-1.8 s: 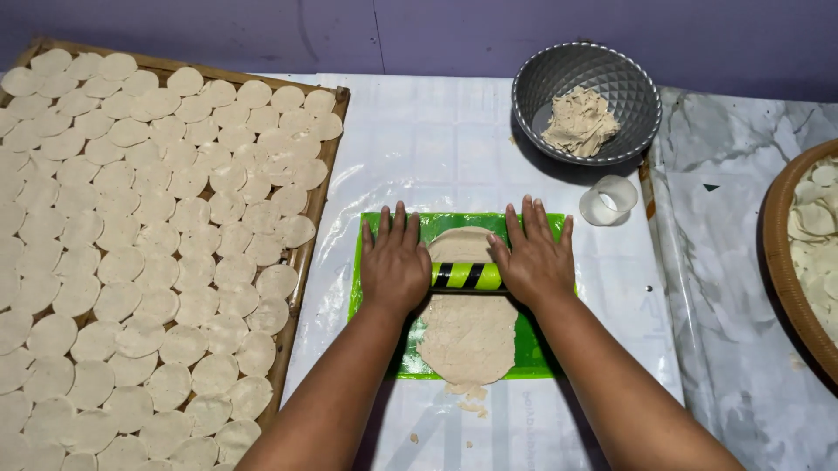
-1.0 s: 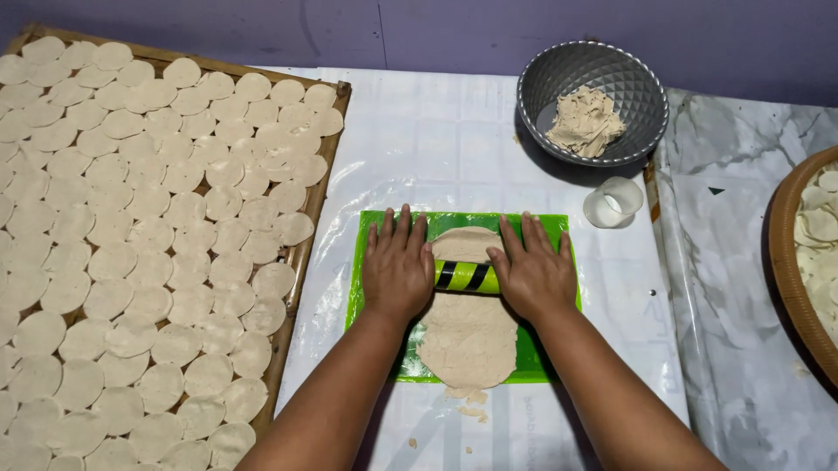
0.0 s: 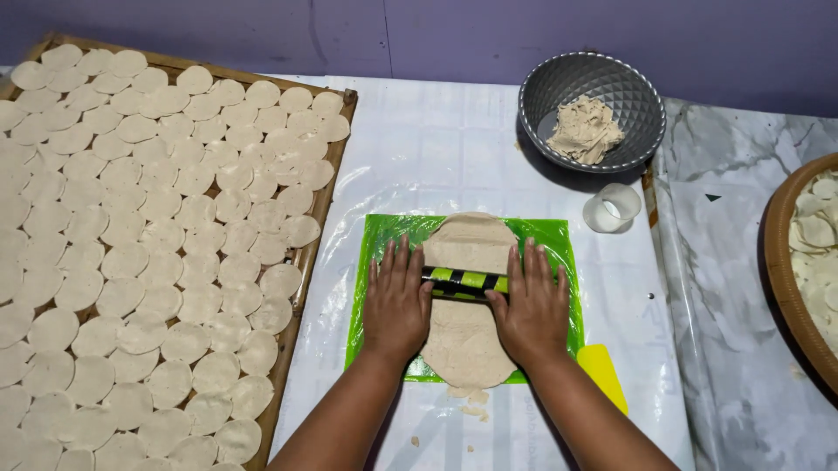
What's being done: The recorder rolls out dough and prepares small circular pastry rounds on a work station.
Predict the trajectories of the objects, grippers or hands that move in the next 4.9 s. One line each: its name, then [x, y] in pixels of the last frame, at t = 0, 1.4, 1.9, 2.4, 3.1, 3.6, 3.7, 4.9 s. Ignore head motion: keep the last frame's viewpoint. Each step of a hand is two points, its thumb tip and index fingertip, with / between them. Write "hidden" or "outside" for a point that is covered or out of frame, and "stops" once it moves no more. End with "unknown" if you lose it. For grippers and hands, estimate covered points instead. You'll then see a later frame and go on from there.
green and black striped rolling pin: [463, 284] [459, 229] [460, 286] [464, 241] [461, 199] [447, 244] [447, 261] [455, 328]
left hand: [427, 282]/[415, 247] [426, 192]/[411, 162] [421, 317]/[411, 275] [431, 244]/[417, 210] [431, 161]/[415, 136] [376, 177]/[356, 143] [391, 187]/[367, 153] [418, 297]/[411, 258]
right hand: [490, 289]/[516, 247] [474, 188]/[494, 154] [500, 312]/[512, 271] [487, 242]/[516, 201] [478, 207]/[498, 184] [483, 272]/[492, 240] [479, 285]/[486, 250] [487, 304]/[502, 270]

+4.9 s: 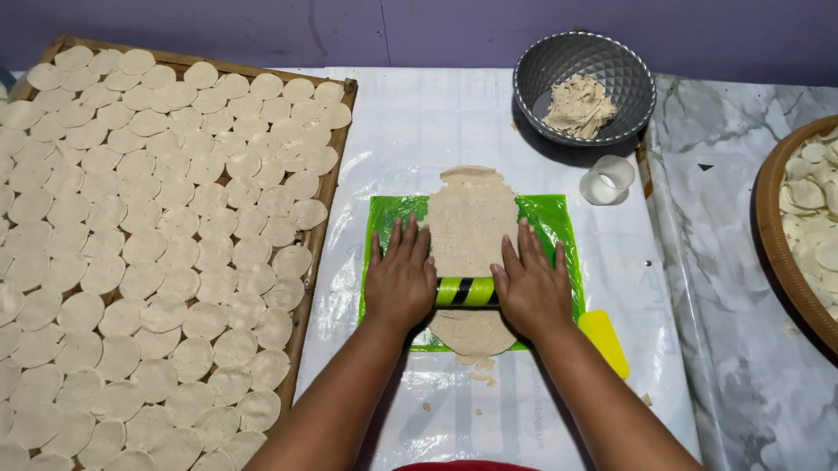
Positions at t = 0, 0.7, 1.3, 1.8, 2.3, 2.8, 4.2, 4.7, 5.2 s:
green and black striped rolling pin: [465, 292] [468, 317] [468, 360] [482, 356] [480, 338] [424, 243] [378, 223] stops
yellow plastic spatula: [606, 348] [606, 348] [606, 348] [606, 348] [606, 348] [617, 363] [544, 239] [477, 184] [594, 225]
left hand: [429, 262]/[421, 227] [431, 268]/[406, 234] [438, 363]/[426, 318] [451, 365]/[446, 319] [458, 330]/[441, 282] [411, 302]/[382, 272] [389, 303]/[394, 274] stops
right hand: [495, 268]/[508, 236] [494, 263]/[505, 233] [496, 368]/[512, 316] [514, 376]/[528, 327] [513, 330]/[519, 291] [614, 388]/[618, 339] [539, 244]/[536, 236] [463, 197]/[465, 189] [583, 221]/[595, 215]

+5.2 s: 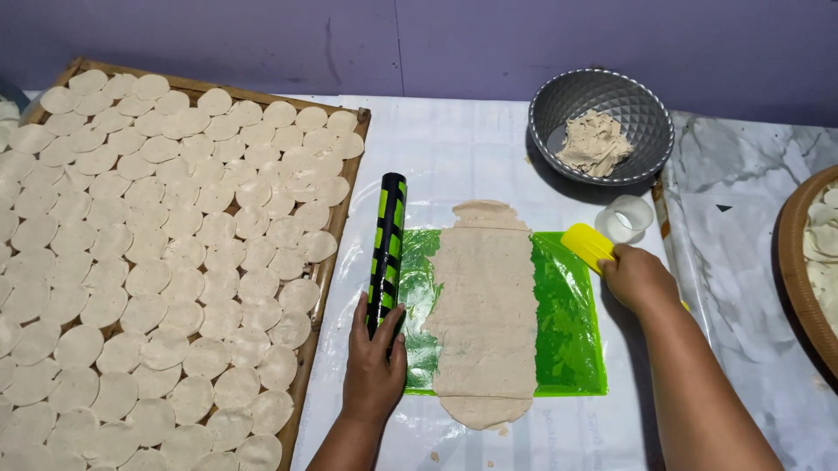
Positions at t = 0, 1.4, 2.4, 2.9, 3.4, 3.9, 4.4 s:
green and black striped rolling pin: [386, 253] [386, 257] [384, 261] [452, 341] [448, 338] [449, 284] [441, 328]
yellow plastic spatula: [609, 262] [616, 283] stops
left hand: [400, 338]/[401, 307] [398, 343]/[402, 312] [389, 337]/[376, 297] [408, 370]/[418, 327] [409, 312]/[400, 287] [404, 224]/[384, 199] [398, 306]/[389, 271]
right hand: [598, 258]/[609, 252] [476, 440]/[477, 403] [472, 315]/[472, 309] [525, 338]/[497, 308] [473, 328]/[487, 289] [472, 222]/[483, 196] [475, 308]/[486, 269]

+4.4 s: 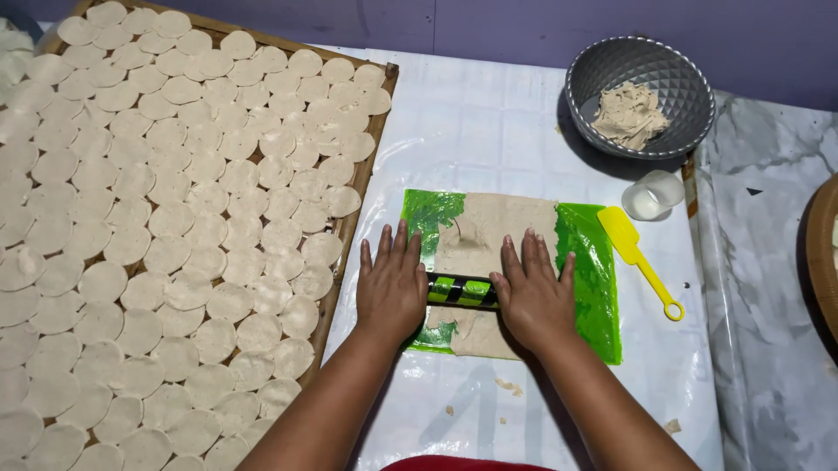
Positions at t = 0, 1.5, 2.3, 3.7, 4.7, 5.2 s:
green and black striped rolling pin: [462, 292] [467, 274] [478, 238] [467, 183] [468, 190] [465, 214]
left hand: [420, 267]/[413, 232] [429, 261]/[414, 226] [438, 194]/[429, 156] [411, 104]/[411, 79] [429, 131]/[415, 103] [430, 183]/[418, 152]
right hand: [497, 274]/[510, 236] [495, 274]/[518, 239] [496, 248]/[510, 221] [492, 201]/[496, 174] [492, 141]/[503, 115] [488, 205]/[507, 168]

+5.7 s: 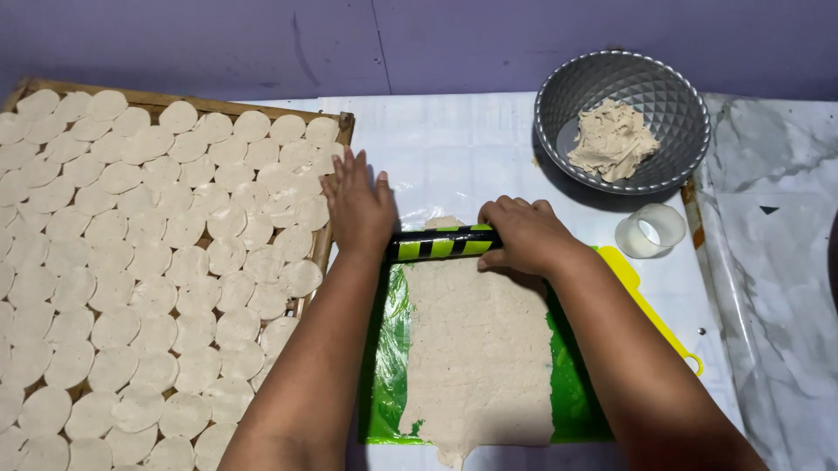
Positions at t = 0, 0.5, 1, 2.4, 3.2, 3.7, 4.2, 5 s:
green and black striped rolling pin: [456, 242] [481, 395] outside outside outside outside outside outside
yellow plastic spatula: [651, 307] [651, 307] [651, 307] [651, 307] [651, 307] [651, 307] [640, 300] [471, 461]
left hand: [383, 180]/[360, 155] [426, 275]/[394, 226] [422, 353]/[408, 306] [408, 404]/[393, 356] outside [384, 470]/[362, 432] [376, 467]/[363, 427] [370, 468]/[358, 428]
right hand: [480, 269]/[480, 227] [513, 372]/[520, 332] [500, 352]/[511, 308] [515, 408]/[522, 359] outside [695, 467]/[721, 448] [673, 354]/[682, 342] outside

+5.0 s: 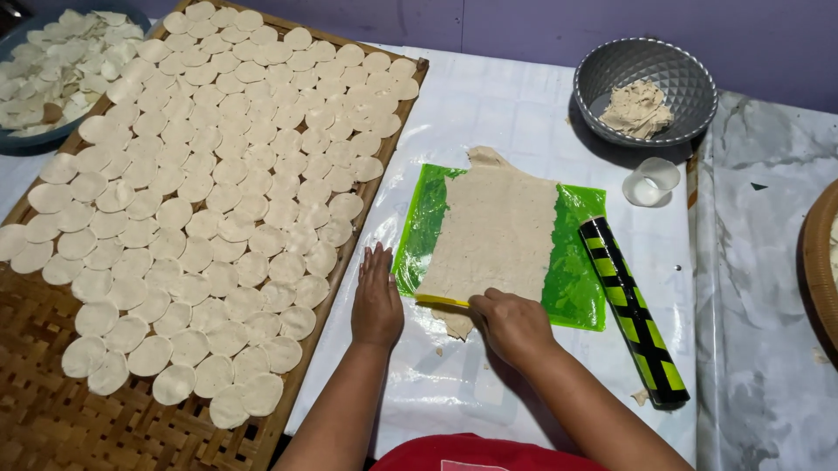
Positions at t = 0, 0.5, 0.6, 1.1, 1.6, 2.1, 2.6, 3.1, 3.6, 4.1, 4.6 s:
green and black striped rolling pin: [634, 313] [634, 313] [634, 313] [634, 313] [634, 313] [634, 313] [634, 313] [634, 313] [634, 313] [634, 313] [632, 279]
yellow plastic spatula: [465, 304] [559, 301] [564, 259] [510, 166] [594, 178] [633, 245] [626, 275] [616, 294] [673, 267] [658, 256] [658, 252]
trimmed dough scrap: hidden hidden hidden [483, 148] [483, 148] [504, 151] [472, 252] [470, 322] [419, 276] [442, 228] hidden
left hand: [390, 277]/[387, 249] [395, 276]/[390, 250] [395, 277]/[390, 250] [393, 272]/[389, 247] [418, 215]/[419, 191] [493, 154]/[497, 142] [458, 253]/[460, 240] [472, 342]/[459, 300] [397, 271]/[415, 273] [444, 234]/[431, 224] [463, 236]/[445, 203]
right hand: [473, 315]/[474, 309] [578, 312]/[573, 304] [584, 269]/[577, 264] [508, 175]/[513, 169] [606, 181]/[596, 180] [648, 262]/[649, 255] [636, 288]/[637, 280] [626, 311]/[629, 301] [676, 281]/[685, 271] [655, 285]/[663, 270] [614, 318]/[652, 286]

